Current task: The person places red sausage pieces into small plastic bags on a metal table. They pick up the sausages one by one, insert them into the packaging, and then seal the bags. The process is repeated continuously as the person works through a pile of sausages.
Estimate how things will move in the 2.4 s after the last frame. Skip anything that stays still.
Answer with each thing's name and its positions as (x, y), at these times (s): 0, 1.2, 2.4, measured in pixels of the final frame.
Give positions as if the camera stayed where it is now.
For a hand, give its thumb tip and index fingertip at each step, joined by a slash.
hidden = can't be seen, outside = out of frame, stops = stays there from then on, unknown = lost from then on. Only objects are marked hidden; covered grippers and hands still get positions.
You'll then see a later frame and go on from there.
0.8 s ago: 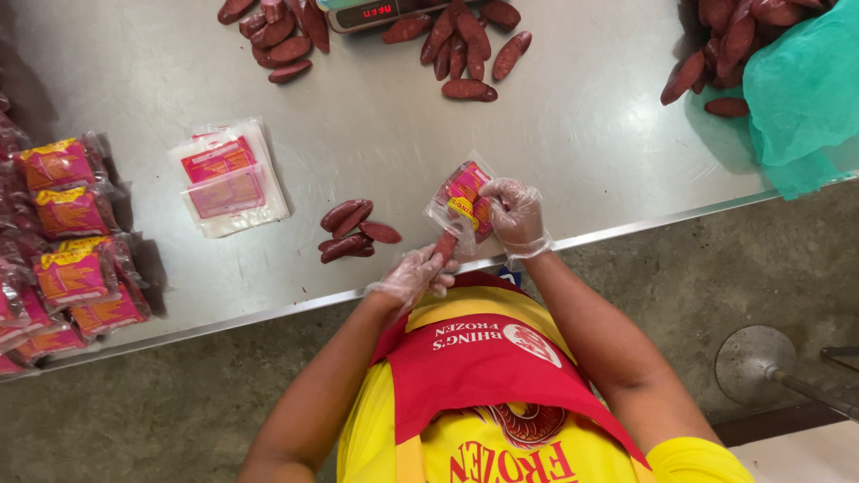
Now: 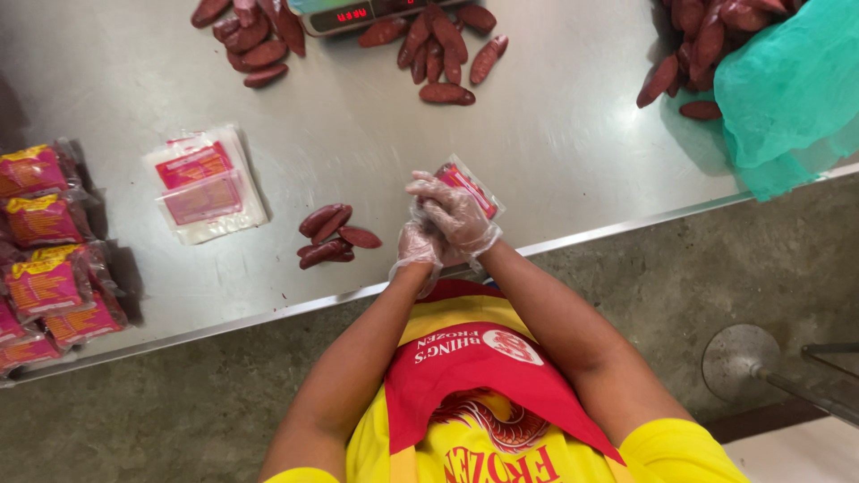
left hand: (435, 212)/(446, 207) (331, 255)/(335, 246) (355, 248)/(353, 245)
right hand: (434, 210)/(415, 191) (342, 245)/(338, 232) (470, 228)/(470, 199)

